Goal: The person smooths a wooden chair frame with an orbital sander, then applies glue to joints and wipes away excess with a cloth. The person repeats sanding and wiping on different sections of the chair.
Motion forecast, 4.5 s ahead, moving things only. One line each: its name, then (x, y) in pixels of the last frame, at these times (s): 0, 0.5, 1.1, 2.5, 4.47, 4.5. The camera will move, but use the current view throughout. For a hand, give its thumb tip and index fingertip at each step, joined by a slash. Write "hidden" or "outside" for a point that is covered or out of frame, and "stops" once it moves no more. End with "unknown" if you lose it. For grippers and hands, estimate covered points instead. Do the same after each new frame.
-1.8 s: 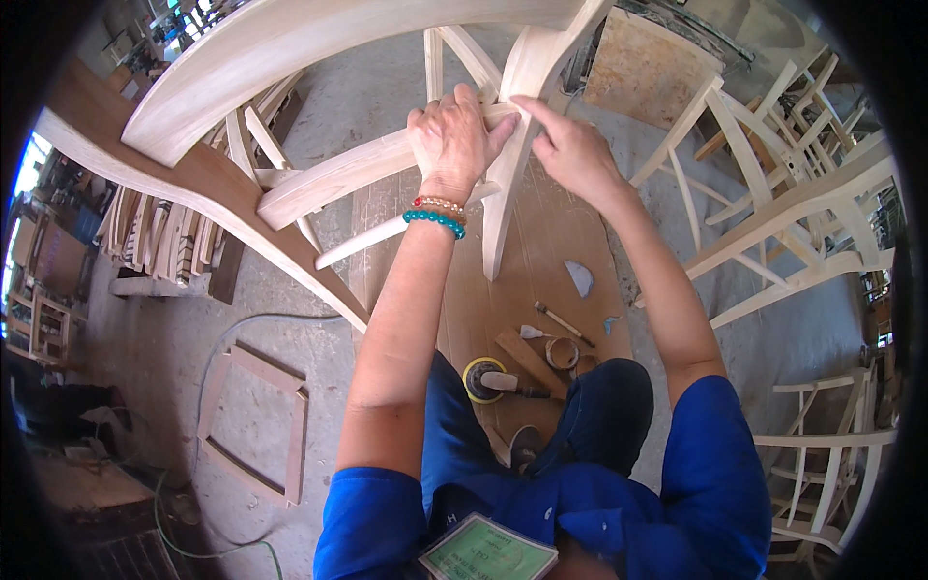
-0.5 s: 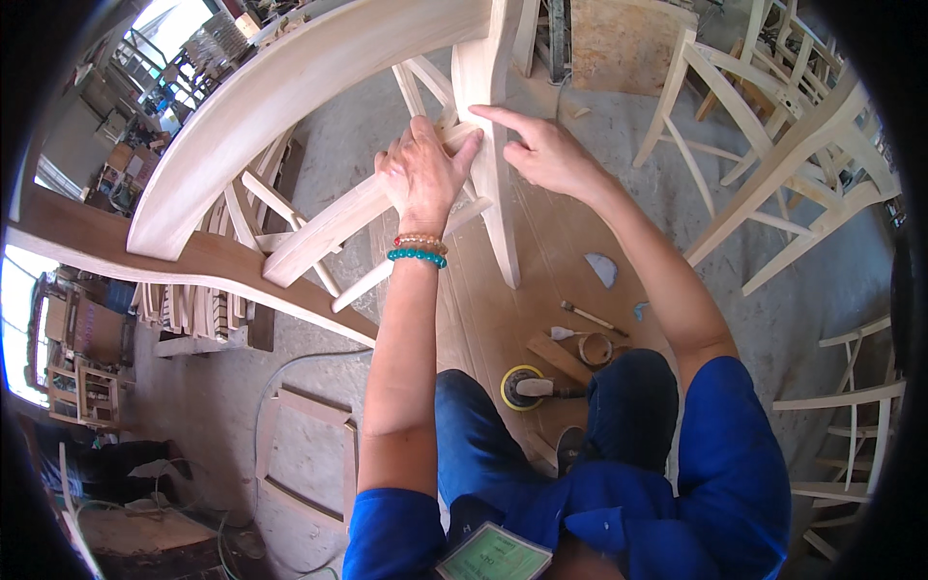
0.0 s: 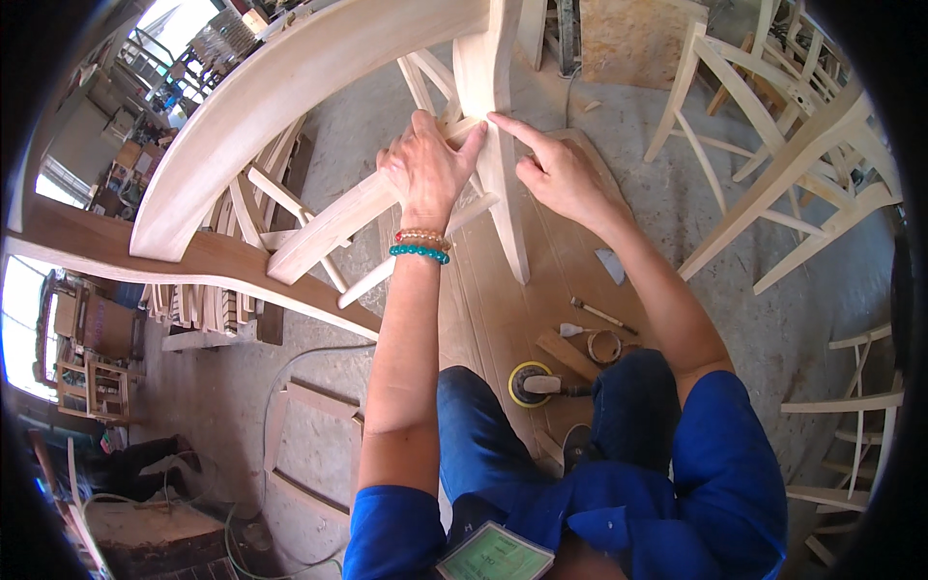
left hand: (482, 130)/(434, 137) (479, 129)/(434, 137) (482, 131)/(436, 134) (483, 131)/(433, 137) (470, 165)/(461, 122) (470, 164)/(461, 122)
right hand: (525, 164)/(497, 118) (501, 149)/(474, 113) (508, 149)/(477, 117) (514, 159)/(484, 118) (588, 363)/(580, 337) (588, 363)/(581, 338)

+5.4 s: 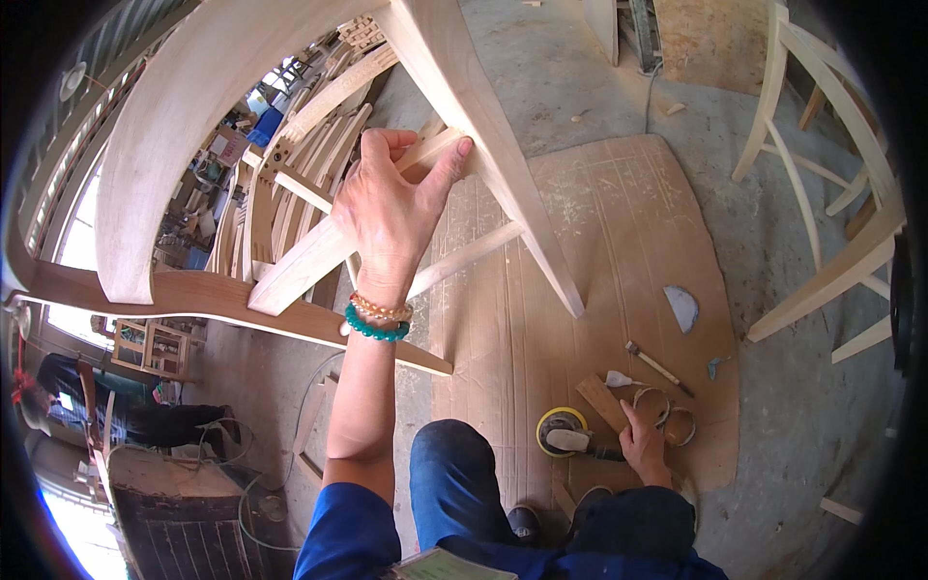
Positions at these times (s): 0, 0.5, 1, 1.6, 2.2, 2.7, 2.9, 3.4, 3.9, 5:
left hand: (465, 153)/(405, 147) (413, 136)/(372, 111) (471, 143)/(411, 135) (481, 146)/(426, 154) (487, 138)/(435, 141) (487, 141)/(431, 134) (493, 141)/(439, 141) (483, 145)/(435, 149) (484, 139)/(432, 154) (489, 146)/(434, 144)
right hand: (627, 427)/(626, 399) (692, 412)/(695, 408) (651, 407)/(651, 412) (661, 253)/(663, 242) (500, 123)/(497, 121) (518, 161)/(480, 124) (520, 162)/(485, 120) (512, 164)/(473, 119) (522, 143)/(480, 97) (512, 147)/(472, 124)

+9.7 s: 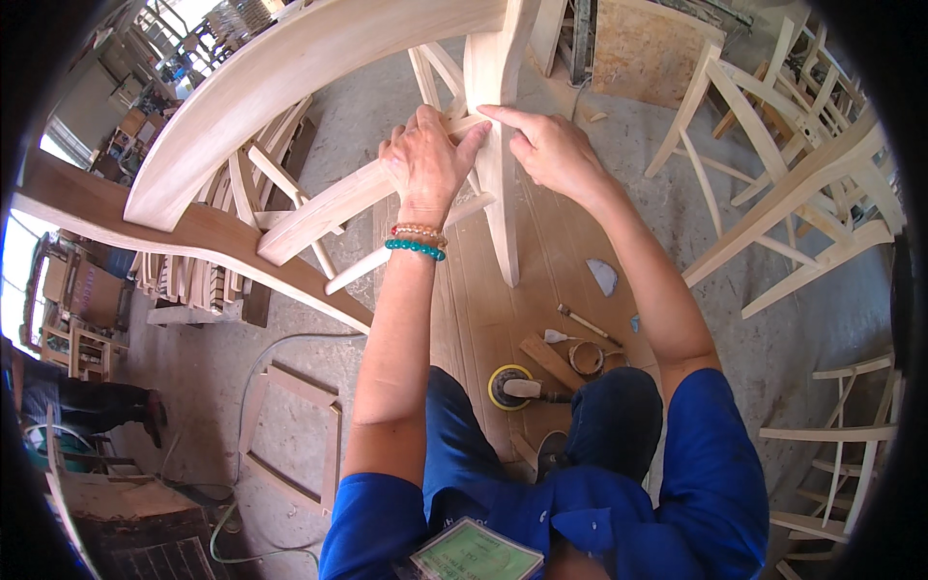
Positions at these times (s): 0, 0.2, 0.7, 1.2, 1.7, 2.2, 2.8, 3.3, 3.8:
left hand: (488, 129)/(439, 126) (484, 129)/(435, 126) (489, 127)/(439, 123) (477, 153)/(455, 111) (485, 150)/(460, 119) (470, 135)/(433, 118) (478, 129)/(424, 118) (437, 145)/(399, 98) (468, 147)/(438, 113)
right hand: (517, 139)/(486, 113) (513, 143)/(486, 119) (503, 136)/(478, 114) (597, 250)/(582, 217) (596, 327)/(588, 307) (593, 334)/(586, 314) (625, 342)/(623, 322) (629, 341)/(630, 331) (558, 343)/(556, 329)

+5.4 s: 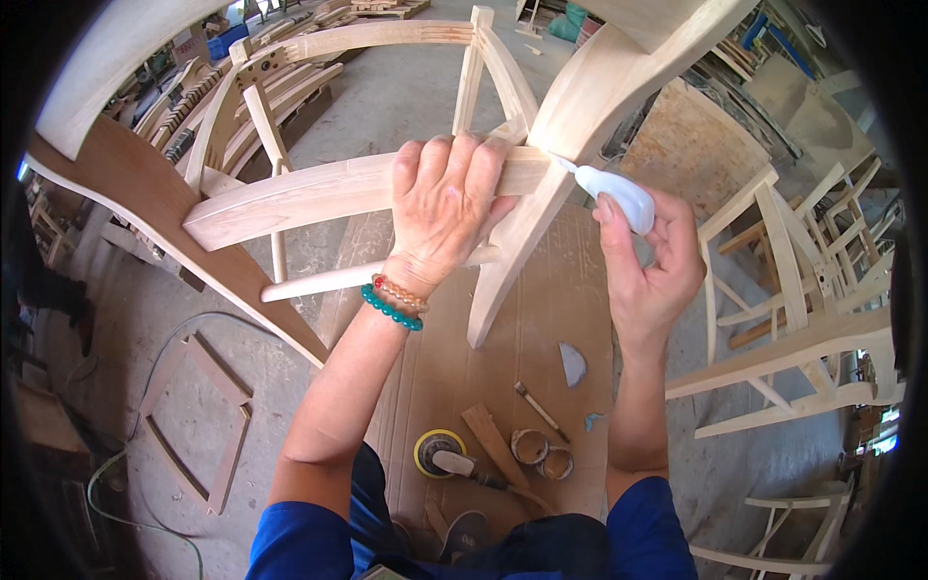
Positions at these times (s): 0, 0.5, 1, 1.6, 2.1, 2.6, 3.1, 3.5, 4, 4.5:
small white glue bottle: (616, 196) (614, 186) (616, 188) (616, 186) (633, 197) (625, 195) (623, 193) (624, 194) (617, 190) (681, 222)
right hand: (608, 207)/(627, 189) (598, 195)/(619, 179) (595, 194)/(616, 182) (592, 192)/(616, 183) (610, 206)/(633, 194) (602, 202)/(622, 192) (602, 202)/(622, 193) (603, 201)/(622, 193) (593, 196)/(615, 188) (645, 240)/(676, 223)

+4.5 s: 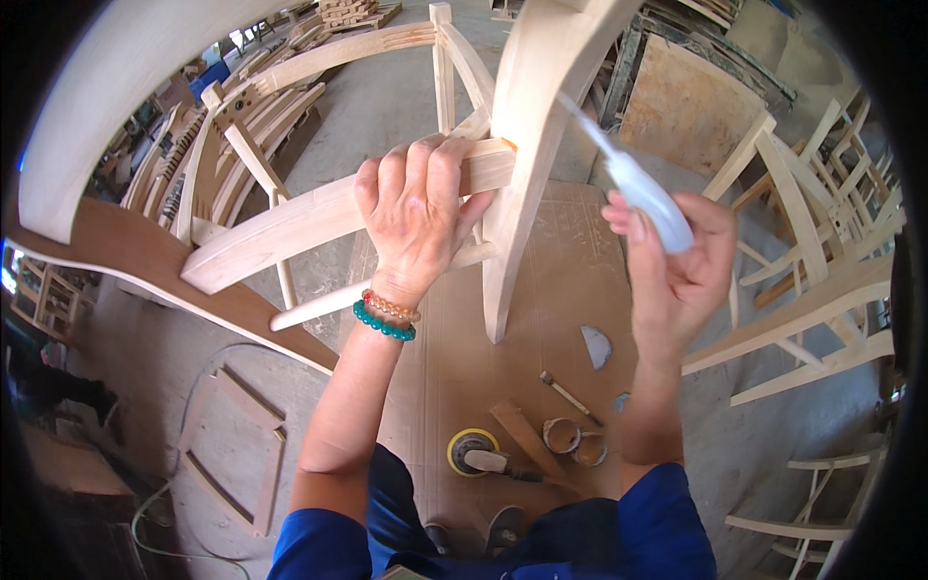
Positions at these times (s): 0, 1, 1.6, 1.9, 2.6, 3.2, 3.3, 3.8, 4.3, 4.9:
small white glue bottle: (648, 200) (544, 387) stops
folded half-round sandpaper: (596, 345) (596, 345) (580, 324) (657, 242) (499, 137) (499, 128) (518, 142) (562, 99) (492, 133) (486, 135)
left hand: (486, 192)/(463, 142) (451, 175)/(404, 124) (466, 199)/(445, 150) (483, 207)/(462, 145) (462, 191)/(393, 182) (457, 191)/(395, 181) (459, 192)/(396, 181) (453, 189)/(388, 179) (454, 189)/(388, 177) (454, 180)/(390, 188)
right hand: (626, 222)/(658, 198) (590, 368)/(591, 369) (582, 334)/(579, 325) (664, 267)/(639, 240) (544, 158)/(512, 121) (541, 156)/(509, 123) (547, 161)/(516, 130) (566, 131)/(545, 107) (537, 160)/(501, 128) (538, 166)/(506, 133)

